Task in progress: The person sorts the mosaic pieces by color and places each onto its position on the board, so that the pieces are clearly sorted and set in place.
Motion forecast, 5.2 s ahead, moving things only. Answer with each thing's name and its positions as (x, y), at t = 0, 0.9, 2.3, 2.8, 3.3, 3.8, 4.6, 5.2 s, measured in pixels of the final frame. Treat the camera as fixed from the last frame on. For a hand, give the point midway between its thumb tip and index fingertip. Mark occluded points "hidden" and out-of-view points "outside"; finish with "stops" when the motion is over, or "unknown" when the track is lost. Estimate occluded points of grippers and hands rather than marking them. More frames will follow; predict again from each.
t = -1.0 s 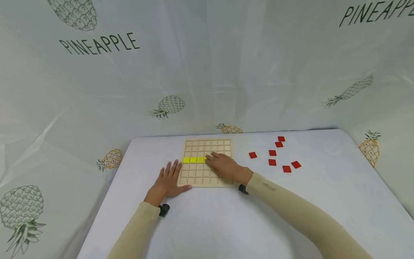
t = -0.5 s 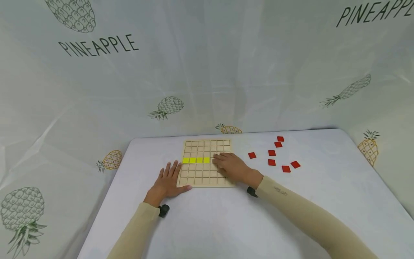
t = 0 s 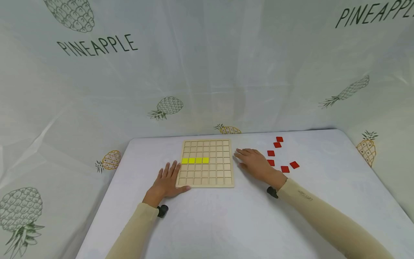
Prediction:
red square mosaic tile: (251, 156) (250, 156) (237, 160) (219, 162) (201, 165) (190, 166) (182, 167) (182, 167)
right hand: (238, 161) (255, 159) (240, 162) (221, 165) (202, 167) (190, 168) (181, 168) (182, 169)

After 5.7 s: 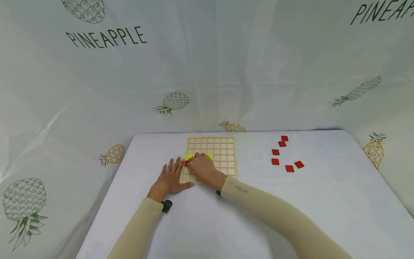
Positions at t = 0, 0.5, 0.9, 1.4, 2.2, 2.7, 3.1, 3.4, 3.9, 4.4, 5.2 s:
red square mosaic tile: (275, 162) (275, 162) (275, 162) (275, 162) (275, 161) (275, 162) (275, 163) (275, 163) (274, 164) (267, 162) (247, 158)
right hand: (192, 169) (207, 167) (228, 165) (251, 164) (280, 164) (279, 165) (279, 166) (279, 167) (278, 166) (272, 164) (250, 160)

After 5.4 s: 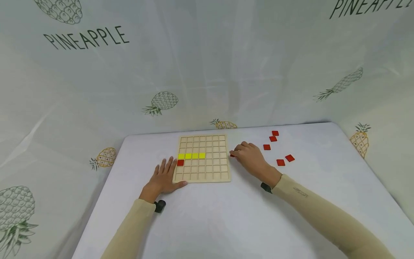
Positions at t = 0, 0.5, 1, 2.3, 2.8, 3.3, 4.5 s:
red square mosaic tile: (233, 155) (217, 158) (203, 159) (186, 163) stops
right hand: (234, 157) (218, 160) (205, 162) (187, 164) (187, 165) (188, 165) (218, 169)

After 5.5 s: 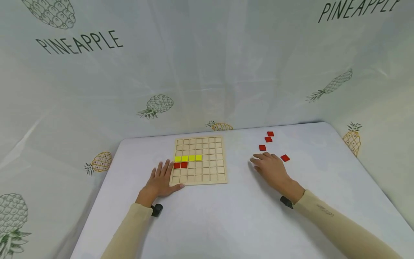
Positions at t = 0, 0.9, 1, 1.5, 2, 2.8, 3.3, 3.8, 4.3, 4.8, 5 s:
right hand: (256, 166) (276, 167) (276, 167) (280, 169) (269, 169) (227, 165) (210, 165) (198, 163) (191, 163) (187, 165) (188, 165)

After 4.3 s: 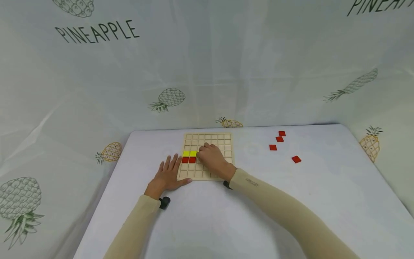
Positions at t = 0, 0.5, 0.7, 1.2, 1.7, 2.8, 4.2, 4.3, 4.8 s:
red square mosaic tile: (296, 159) (296, 159) (296, 159) (296, 159) (296, 159) hidden (294, 161) (294, 161) (288, 161)
right hand: (200, 159) (196, 160) (197, 161) (203, 167) (222, 167) (285, 160) (299, 164) (299, 164) (292, 163)

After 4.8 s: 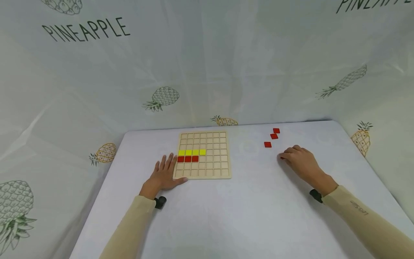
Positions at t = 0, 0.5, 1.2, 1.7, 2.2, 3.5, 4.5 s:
red square mosaic tile: (282, 158) (264, 156) (238, 158) (221, 159) (209, 159) (200, 159) (202, 159)
right hand: (287, 160) (269, 159) (241, 160) (222, 161) (209, 161) (202, 161) (216, 165)

